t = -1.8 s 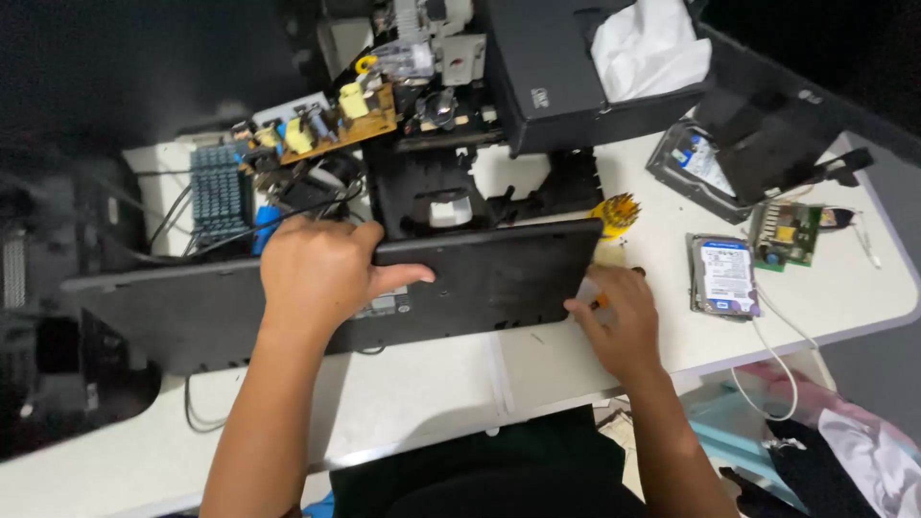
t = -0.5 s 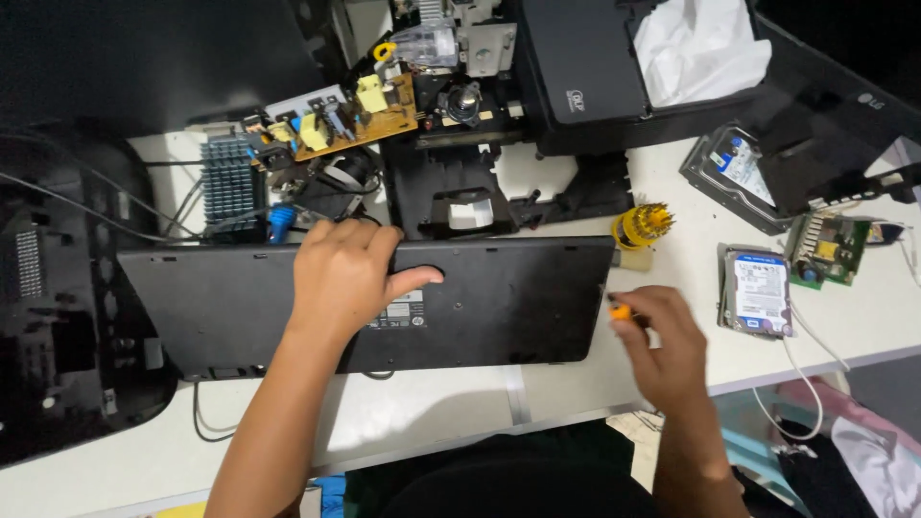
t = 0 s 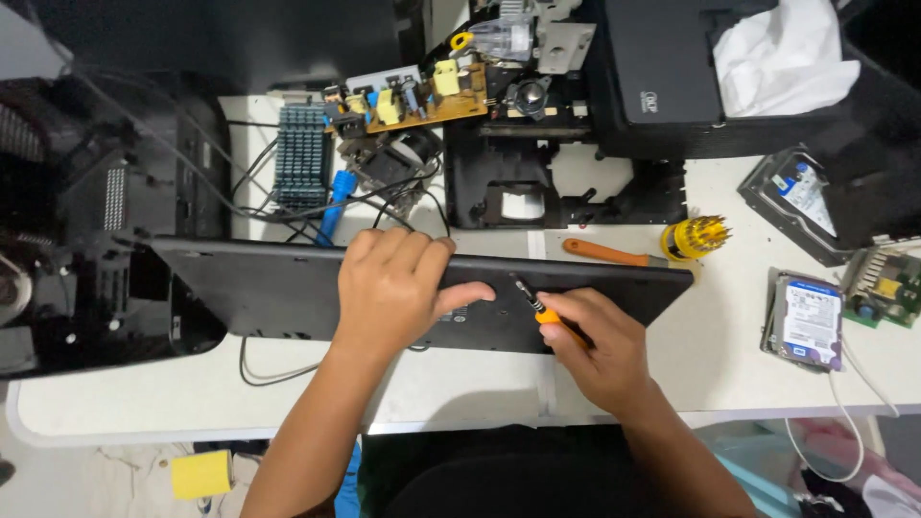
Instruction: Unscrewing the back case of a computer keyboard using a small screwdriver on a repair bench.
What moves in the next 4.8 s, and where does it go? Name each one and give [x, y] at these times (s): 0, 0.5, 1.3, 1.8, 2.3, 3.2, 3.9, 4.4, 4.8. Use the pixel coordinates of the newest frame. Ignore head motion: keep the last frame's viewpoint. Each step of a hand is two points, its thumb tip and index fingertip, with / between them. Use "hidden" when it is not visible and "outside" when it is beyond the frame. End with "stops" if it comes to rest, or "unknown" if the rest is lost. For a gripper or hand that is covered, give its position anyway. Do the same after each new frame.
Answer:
black keyboard: [417, 298] [407, 294] [413, 267] [411, 266] [421, 262] stops
orange and black screwdriver: [551, 318] [567, 320] [687, 233] [679, 229] [677, 199] [662, 211] [686, 192] [677, 191] [676, 175]
left hand: [495, 294]/[446, 253] [486, 281]/[437, 244] [471, 224]/[426, 194] [470, 219]/[426, 193] [467, 218]/[427, 191] [473, 213]/[432, 185] stops
right hand: [548, 321]/[542, 293] [557, 322]/[557, 291] [693, 235]/[703, 237] [666, 233]/[733, 206] [686, 206]/[723, 171] [661, 228]/[717, 192] [689, 206]/[748, 170] [675, 199]/[706, 165] [677, 178]/[704, 145]

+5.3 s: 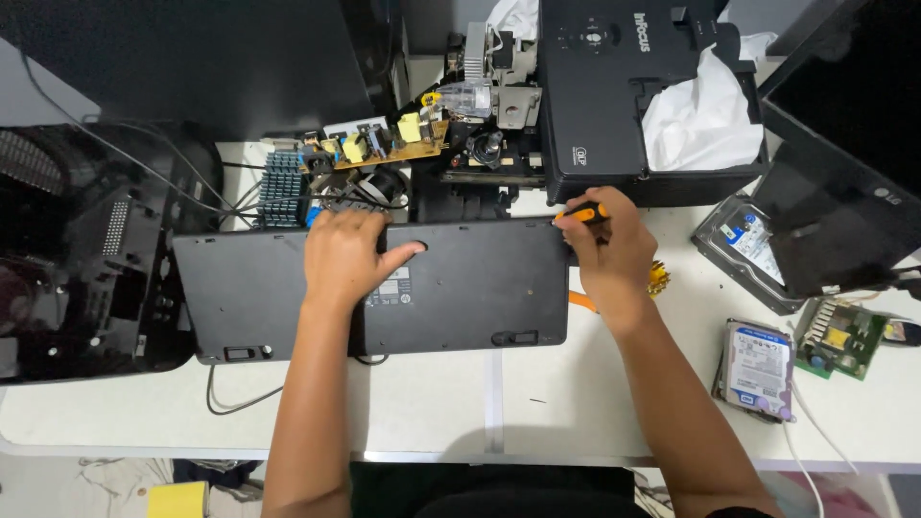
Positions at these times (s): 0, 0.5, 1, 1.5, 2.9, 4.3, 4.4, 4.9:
orange and black screwdriver: [581, 214] [567, 226] [565, 228] [568, 213] [560, 210] [553, 215] [553, 210] [561, 206]
right hand: [565, 213]/[597, 194] [550, 237]/[564, 209] [547, 231]/[562, 213] [566, 218]/[560, 181] [553, 218]/[566, 189] [547, 220]/[548, 201] [552, 209]/[550, 197] [570, 205]/[568, 188]

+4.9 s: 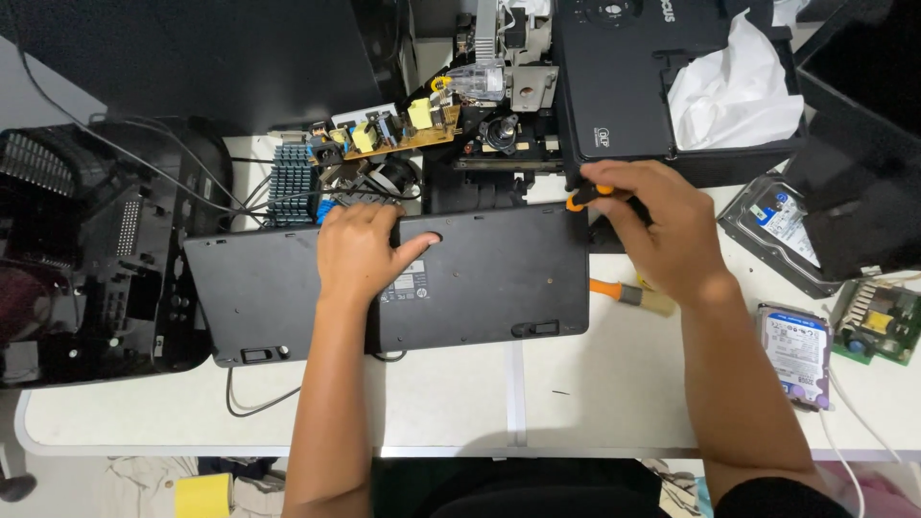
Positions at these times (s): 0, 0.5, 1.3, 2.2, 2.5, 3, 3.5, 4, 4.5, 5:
orange and black screwdriver: [584, 196] [579, 204] [577, 203] [576, 204] [580, 200] [540, 279] [565, 420] [617, 186] [594, 180] [589, 220]
right hand: [595, 195]/[593, 176] [594, 202]/[586, 194] [581, 200]/[584, 186] [569, 208]/[589, 193] [572, 207]/[584, 174] [567, 206]/[563, 208] [599, 432]/[562, 425] [603, 196]/[614, 160] [586, 194]/[596, 153] [583, 223]/[560, 215]

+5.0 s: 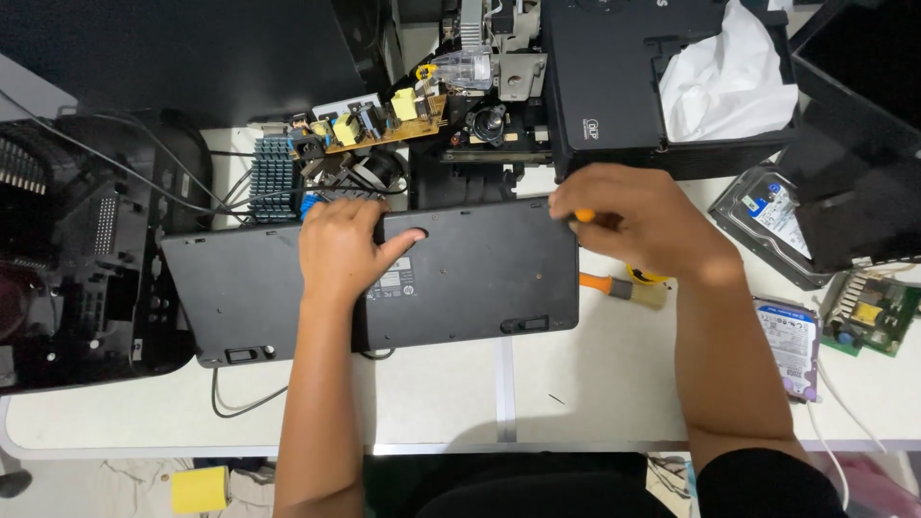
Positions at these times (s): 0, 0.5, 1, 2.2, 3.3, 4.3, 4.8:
orange and black screwdriver: [581, 214] [587, 198] [578, 198] [567, 196] [565, 188] [568, 181] [574, 211]
right hand: [575, 218]/[551, 210] [585, 202]/[566, 172] [576, 209]/[565, 200] [570, 197]/[569, 188] [566, 186]/[564, 175] [580, 171]/[571, 157] [565, 218]/[564, 206]

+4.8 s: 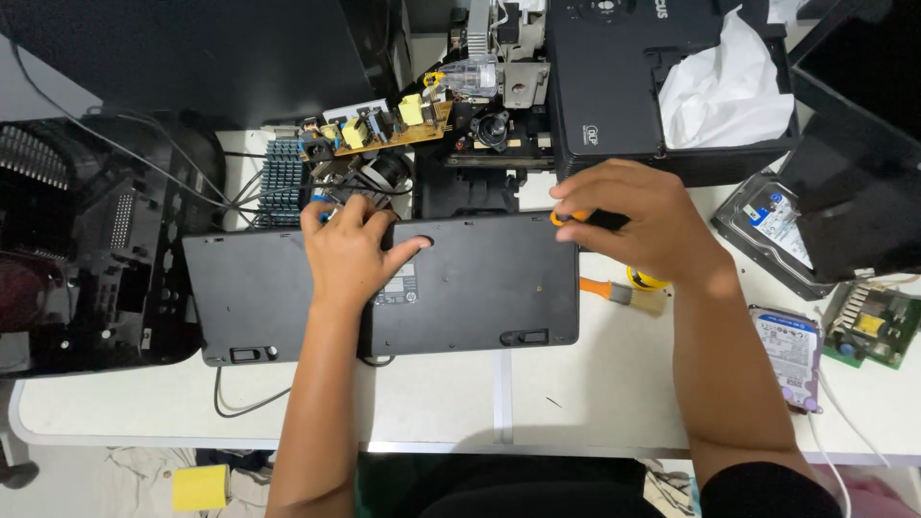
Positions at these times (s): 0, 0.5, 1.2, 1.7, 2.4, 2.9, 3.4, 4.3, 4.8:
left hand: [428, 239]/[390, 221] [434, 237]/[418, 227] [564, 230]/[575, 210] [563, 222]/[569, 199] [565, 228]/[566, 205] [573, 228]/[576, 204] [569, 221]/[576, 206] stops
right hand: [558, 224]/[557, 212] [564, 228]/[553, 212] [574, 230]/[558, 212] [572, 215]/[558, 205] [565, 235]/[563, 213] [566, 220]/[555, 204] [582, 221]/[560, 209] [563, 219]/[550, 215] [571, 224]/[549, 226]

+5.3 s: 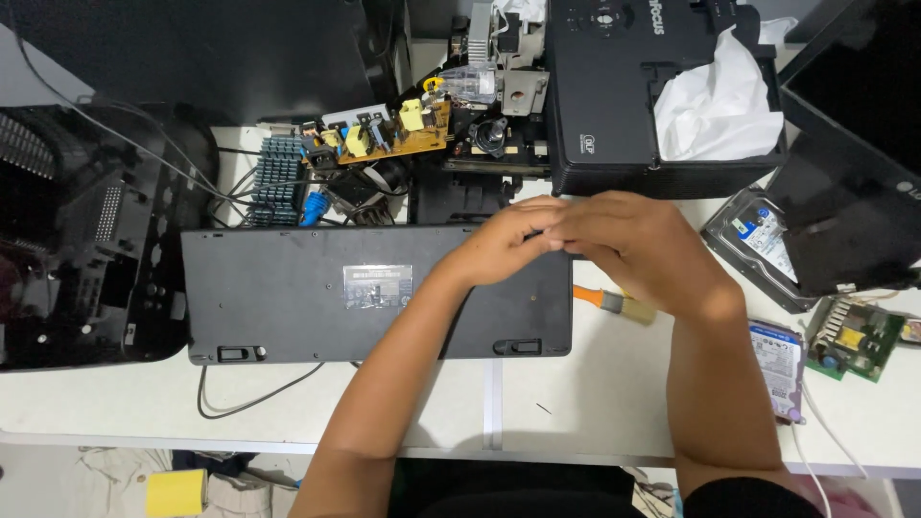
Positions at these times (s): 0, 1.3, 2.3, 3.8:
orange and black screwdriver: hidden [543, 220] [568, 205] [576, 227]
left hand: [573, 240]/[576, 236] [562, 221]/[557, 217] [560, 232]/[563, 213] [503, 219]/[502, 214]
right hand: [563, 245]/[546, 237] [547, 216]/[547, 208] [551, 222]/[553, 185] [570, 221]/[585, 172]

